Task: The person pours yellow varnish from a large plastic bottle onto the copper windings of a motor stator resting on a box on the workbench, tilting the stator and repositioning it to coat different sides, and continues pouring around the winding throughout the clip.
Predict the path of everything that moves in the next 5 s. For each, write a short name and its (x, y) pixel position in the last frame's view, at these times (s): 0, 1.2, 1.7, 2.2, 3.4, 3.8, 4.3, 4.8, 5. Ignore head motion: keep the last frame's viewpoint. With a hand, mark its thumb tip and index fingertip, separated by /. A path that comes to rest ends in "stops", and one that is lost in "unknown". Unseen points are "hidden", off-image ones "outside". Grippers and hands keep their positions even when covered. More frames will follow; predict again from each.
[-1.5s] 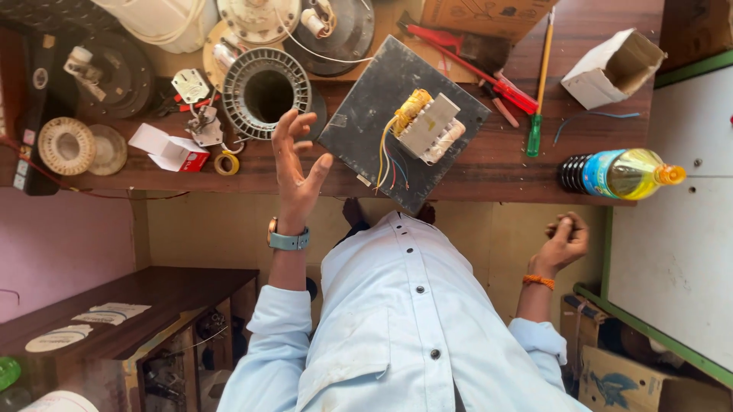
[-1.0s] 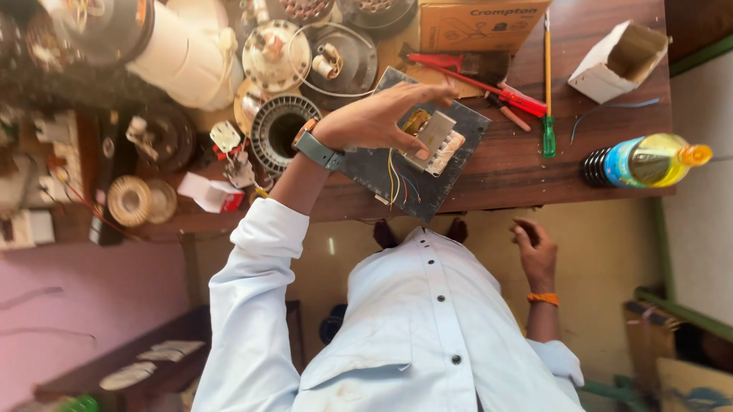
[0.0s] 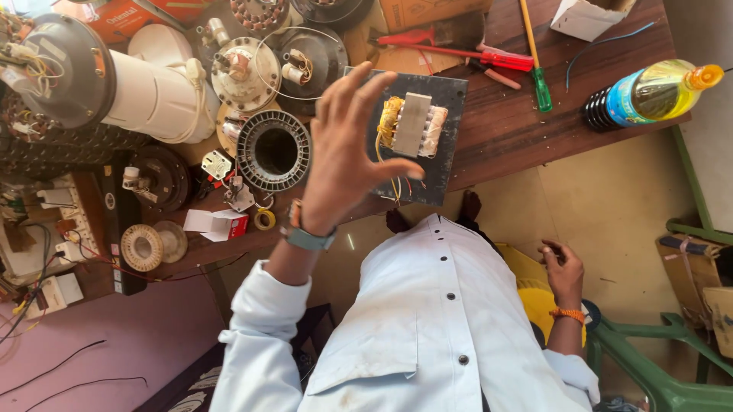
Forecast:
motor stator with copper windings: (411, 126) (411, 126) (421, 137) (416, 138) (467, 93) stops
left hand: (423, 174)/(390, 71) (463, 184)/(465, 97) (446, 172)/(446, 125) (488, 136)/(481, 88) unknown
right hand: (539, 231)/(537, 223) (569, 236)/(565, 227) (575, 247)/(572, 238) (576, 247)/(573, 237) (512, 343)/(509, 336) (519, 334)/(515, 326) (553, 306)/(544, 300) (648, 216)/(644, 208) (705, 135)/outside

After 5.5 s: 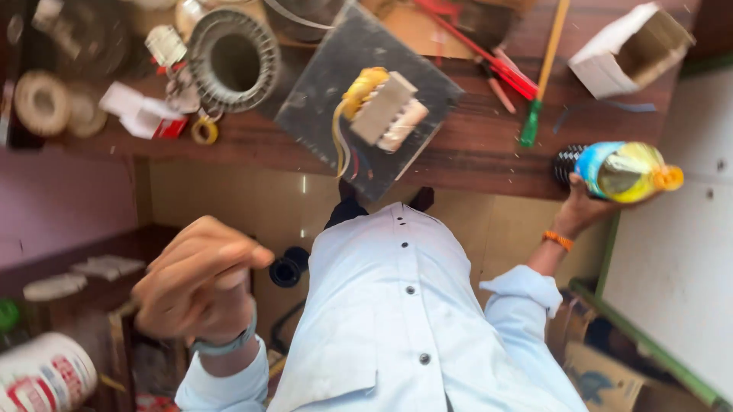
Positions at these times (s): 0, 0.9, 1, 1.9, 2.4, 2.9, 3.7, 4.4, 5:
plastic varnish bottle with blue label: (616, 172) (569, 163) (523, 165) (388, 156) (374, 158) (370, 155) (425, 108) (402, 117) (432, 99)
left hand: (237, 264)/(230, 242) (183, 237)/(174, 231) (157, 237)/(144, 231) (37, 223)/(60, 212) (18, 224)/(45, 214) outside/(19, 214) outside/(20, 210) outside/(20, 205) outside/(26, 217)
right hand: (573, 148)/(719, 164) (505, 192)/(613, 121) (489, 203)/(551, 122) (388, 190)/(353, 112) (383, 199)/(341, 118) (375, 191)/(338, 116) (423, 147)/(393, 73) (393, 146)/(373, 81) (420, 138)/(411, 70)

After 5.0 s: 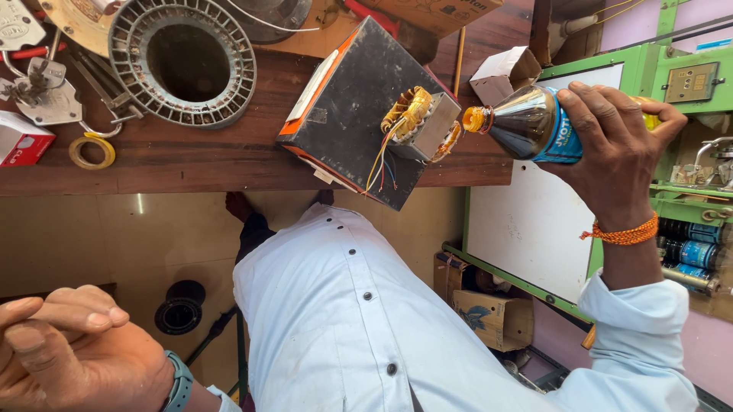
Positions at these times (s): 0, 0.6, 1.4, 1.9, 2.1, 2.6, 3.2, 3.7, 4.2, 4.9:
plastic varnish bottle with blue label: (558, 125) (549, 151) (525, 182) (542, 157) (541, 153) (547, 134) (550, 118) (529, 137) (536, 148) (509, 151)
left hand: (22, 330)/(71, 311) (28, 322)/(80, 306) outside/(25, 328) outside/(24, 319) outside/(16, 318) (37, 357)/(69, 347) (104, 377)/(127, 356) (247, 321)/(230, 304) (213, 296)/(201, 282) (163, 320)/(153, 300)
right hand: (529, 150)/(565, 106) (519, 172)/(552, 129) (499, 201)/(528, 163) (511, 176)/(553, 137) (507, 172)/(548, 130) (526, 146)/(554, 110) (524, 138)/(548, 92) (505, 154)/(540, 109) (504, 168)/(542, 120) (488, 187)/(532, 123)

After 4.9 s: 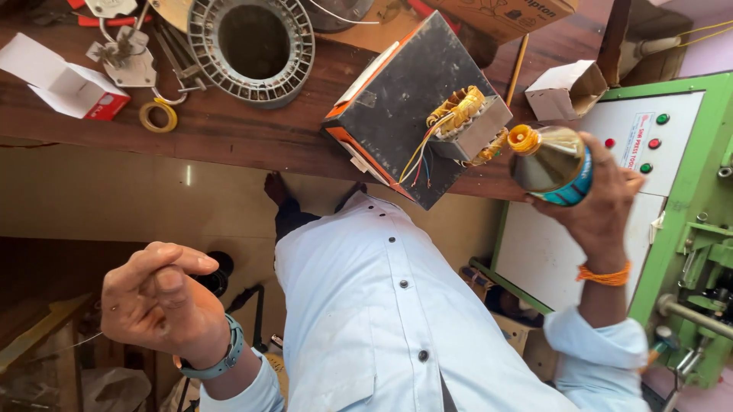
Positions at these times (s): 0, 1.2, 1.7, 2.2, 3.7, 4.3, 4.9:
motor stator with copper windings: (470, 127) (495, 149) (501, 137) (466, 168) (471, 142) stops
plastic varnish bottle with blue label: (552, 165) (542, 263) (571, 253) (563, 266) (629, 156) (626, 148) (618, 142)
left hand: (173, 271)/(168, 251) (482, 177)/(558, 126) (529, 182)/(509, 90) (494, 194)/(469, 138) (402, 238)/(405, 231) (366, 231)/(369, 222) (363, 233)/(364, 225)
right hand: (523, 200)/(583, 137) (523, 284)/(555, 248) (560, 283)/(589, 235) (545, 290)/(568, 252) (602, 186)/(639, 123) (600, 182)/(627, 117) (593, 169)/(624, 116)

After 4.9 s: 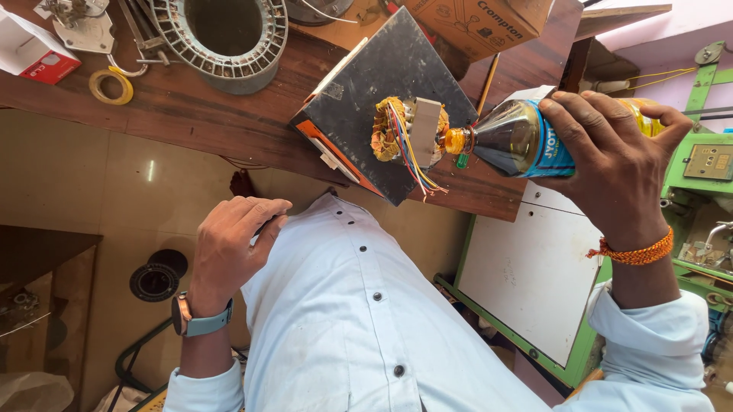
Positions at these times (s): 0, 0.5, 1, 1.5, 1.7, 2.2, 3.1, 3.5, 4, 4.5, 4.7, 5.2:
plastic varnish bottle with blue label: (543, 138) (553, 108) (549, 120) (545, 109) (541, 104) (543, 133) (524, 147) (524, 163) (506, 168) (505, 177) (509, 178) (503, 180)
left hand: (284, 216)/(284, 206) (278, 213)/(277, 202) (279, 206)/(280, 195) (274, 207)/(274, 194) (279, 207)/(280, 196) (279, 206)/(279, 196) (233, 217)/(232, 206) (223, 216)/(223, 203) (221, 218)/(222, 205) (218, 210)/(220, 198) stops
right hand: (522, 166)/(546, 110) (535, 140)/(558, 80) (535, 156)/(553, 85) (524, 142)/(547, 73) (523, 136)/(545, 68) (530, 169)/(540, 97) (511, 183)/(521, 113) (504, 200)/(522, 127) (484, 201)/(503, 135) (488, 203)/(508, 153) (495, 201)/(514, 156) (494, 199)/(506, 164)

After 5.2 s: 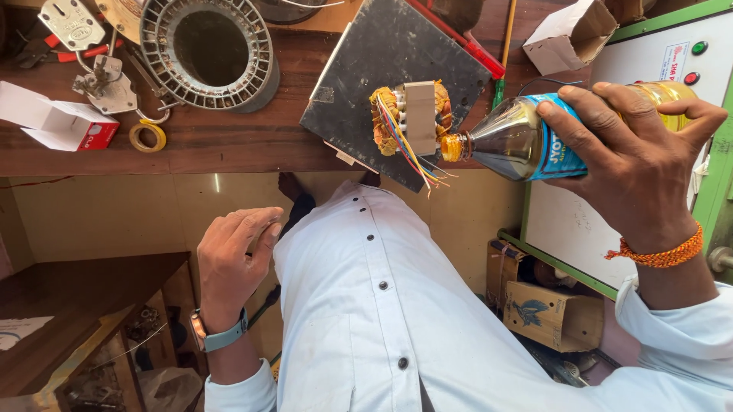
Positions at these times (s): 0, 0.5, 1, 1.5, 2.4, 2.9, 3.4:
motor stator with copper windings: (411, 118) (411, 118) (411, 118) (411, 118) (466, 95) (414, 53) (421, 45)
plastic varnish bottle with blue label: (550, 135) (551, 127) (557, 97) (537, 93) (572, 198) (585, 198) (592, 176)
black and orange box: (393, 92) (393, 92) (393, 92) (393, 92) (453, 78) (441, 89) (458, 63)
left hand: (279, 222)/(276, 212) (276, 222)/(275, 213) (271, 226)/(267, 216) (313, 215)/(310, 198) (453, 138)/(488, 43) (420, 54)/outside (417, 55)/outside
right hand: (544, 156)/(550, 120) (544, 154)/(548, 105) (536, 126)/(551, 63) (529, 139)/(550, 51) (547, 203)/(584, 164) (610, 183)/(587, 167) (577, 208)/(614, 153)

